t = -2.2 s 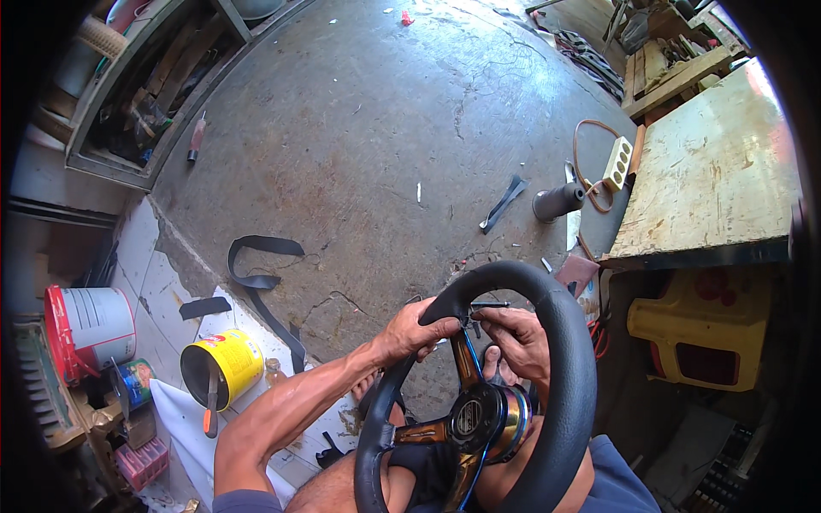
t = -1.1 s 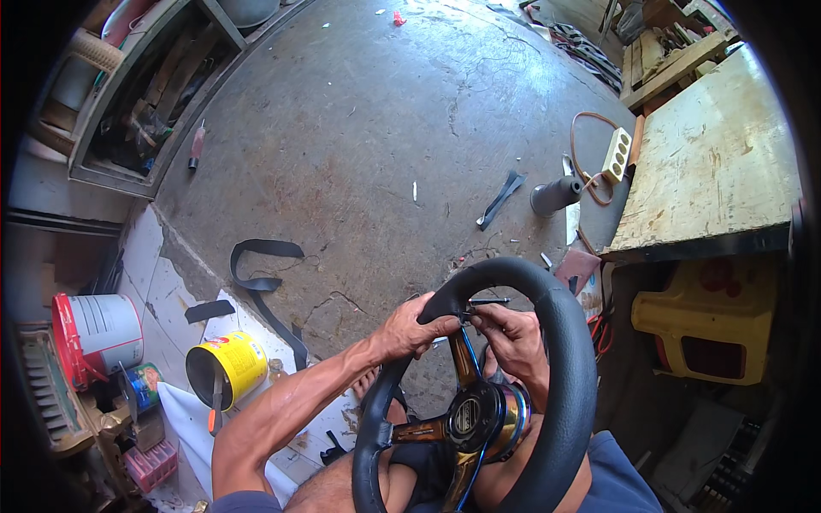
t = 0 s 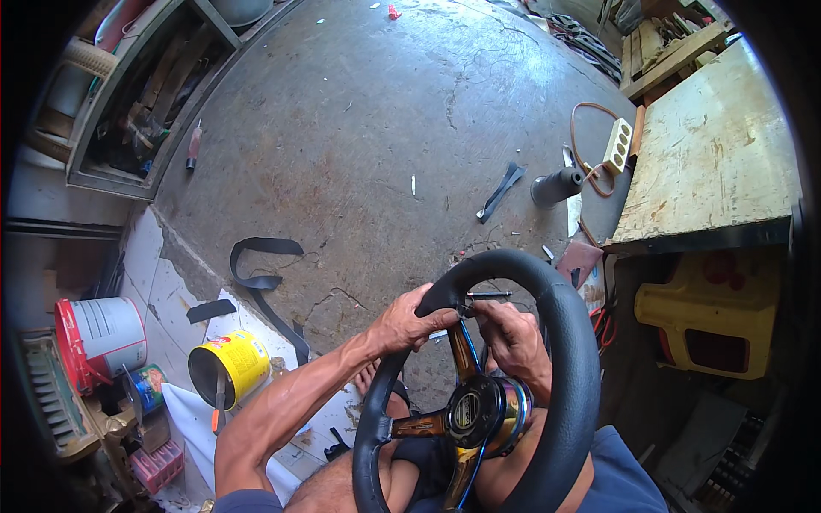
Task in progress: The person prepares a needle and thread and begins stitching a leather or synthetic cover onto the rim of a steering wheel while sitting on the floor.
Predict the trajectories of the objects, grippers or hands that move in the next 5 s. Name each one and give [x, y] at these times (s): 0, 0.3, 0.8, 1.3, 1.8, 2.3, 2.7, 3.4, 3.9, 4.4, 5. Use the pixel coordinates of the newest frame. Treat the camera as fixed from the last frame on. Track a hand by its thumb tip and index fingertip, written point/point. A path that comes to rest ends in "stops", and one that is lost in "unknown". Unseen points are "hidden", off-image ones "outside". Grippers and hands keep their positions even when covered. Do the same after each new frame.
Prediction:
black steering wheel with gold spokes: [470, 407] [469, 406] [470, 408] [469, 409] [467, 407] [469, 407] [467, 408] [468, 411] [474, 405] [450, 347] [438, 341]
sewing needle with thread: hidden hidden hidden hidden hidden hidden [476, 310] [443, 304] hidden hidden hidden
left hand: [460, 315]/[451, 305] [461, 315]/[452, 304] [461, 315]/[453, 305] [461, 315]/[453, 304] [459, 316]/[452, 301] [462, 316]/[454, 298] [458, 314]/[449, 305] [453, 332]/[441, 306] [447, 337]/[434, 321] [400, 305]/[387, 300] [385, 305]/[369, 302]
right hand: [484, 324]/[473, 304] [487, 319]/[475, 303] [491, 317]/[473, 304] [489, 320]/[470, 305] [482, 316]/[467, 305] [477, 309]/[468, 305] [493, 318]/[493, 313] [457, 321]/[461, 299] [336, 295]/[336, 286] [370, 226]/[363, 221] [377, 274]/[376, 264]

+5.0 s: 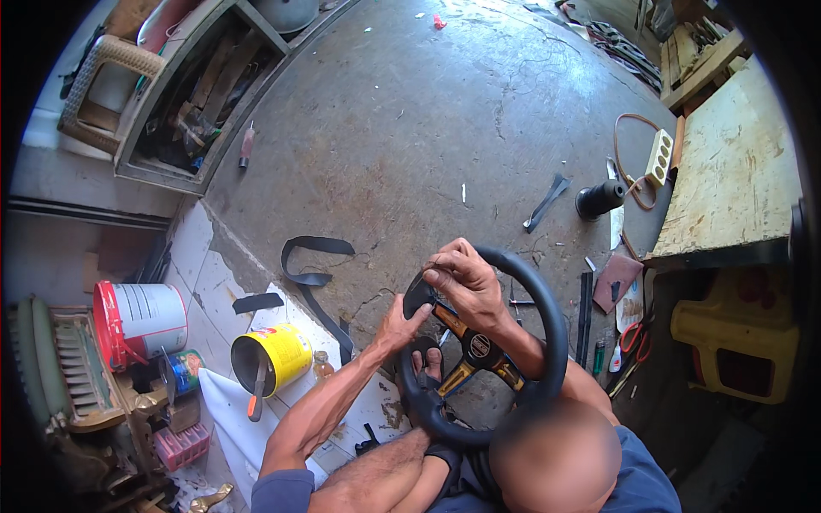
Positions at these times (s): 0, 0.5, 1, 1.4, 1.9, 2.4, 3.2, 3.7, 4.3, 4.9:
small metal blade: hidden hidden hidden hidden hidden [400, 288] [405, 300] [320, 289] hidden hidden
left hand: [432, 308]/[417, 304] [403, 292]/[413, 301] [79, 370]/[77, 366] [66, 391]/[64, 388] [88, 379]/[92, 377] [397, 296]/[395, 287] [400, 303]/[399, 297] [315, 295]/[316, 287] [91, 344]/[85, 334] [75, 370]/[68, 363]
right hand: [428, 277]/[427, 266] [433, 288]/[429, 275] [463, 259]/[445, 269] [451, 269]/[442, 276] [447, 300]/[447, 296] [449, 300]/[449, 300] [447, 303]/[447, 301] [452, 288]/[450, 290] [448, 299]/[450, 297] [449, 301]/[449, 296]

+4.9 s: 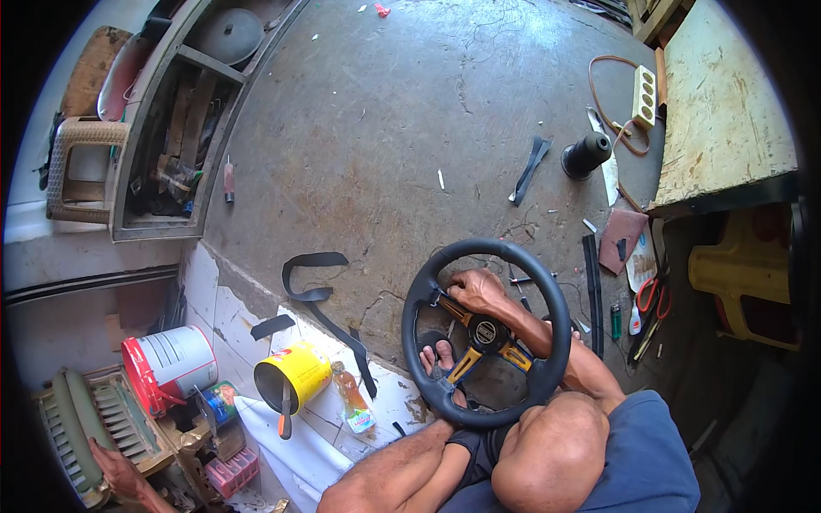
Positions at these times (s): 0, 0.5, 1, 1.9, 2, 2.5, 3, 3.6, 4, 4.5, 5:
black steering wheel with gold spokes: [485, 333] [491, 332] [483, 333] [485, 362] [494, 357] [507, 354] stops
sewing needle with thread: hidden hidden hidden hidden hidden [498, 309] [504, 289] [508, 271] [500, 268] stops
left hand: [115, 427]/[108, 422] [120, 426]/[110, 419] [360, 326]/[361, 319] [421, 317]/[426, 314] [437, 319]/[439, 314] [489, 313]/[491, 309] [472, 287]/[464, 272] [486, 287]/[474, 269] stops
right hand: [451, 289]/[451, 284] [511, 284]/[507, 276] [536, 287]/[522, 282] [536, 338]/[514, 327] [558, 319]/[529, 314] [515, 331]/[510, 300] [557, 270]/[550, 263] [521, 283]/[518, 267] [513, 283]/[507, 267] stops

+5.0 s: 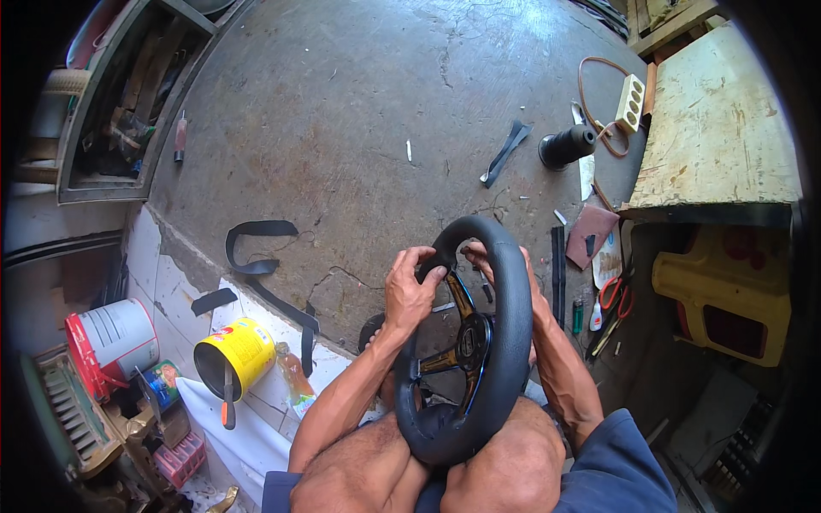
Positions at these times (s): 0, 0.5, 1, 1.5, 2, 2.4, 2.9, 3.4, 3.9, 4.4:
sewing needle with thread: [460, 252] [457, 252] [454, 252] [457, 253] [455, 255] [453, 254] [450, 253] [433, 255] hidden hidden
left hand: [441, 269]/[431, 250] [441, 268]/[431, 249] [443, 268]/[433, 255] [444, 270]/[434, 253] [443, 269]/[434, 256] [441, 270]/[432, 256] [443, 266]/[436, 256] [435, 253]/[431, 251] [296, 247]/[297, 244] [39, 337]/[38, 320]
right hand: [474, 267]/[471, 250] [474, 262]/[472, 247] [466, 259]/[461, 249] [467, 256]/[463, 251] [464, 255]/[461, 250] [472, 257]/[471, 250] [466, 252]/[465, 244] [516, 225]/[515, 193] [507, 277]/[512, 212] [537, 188]/[532, 152]

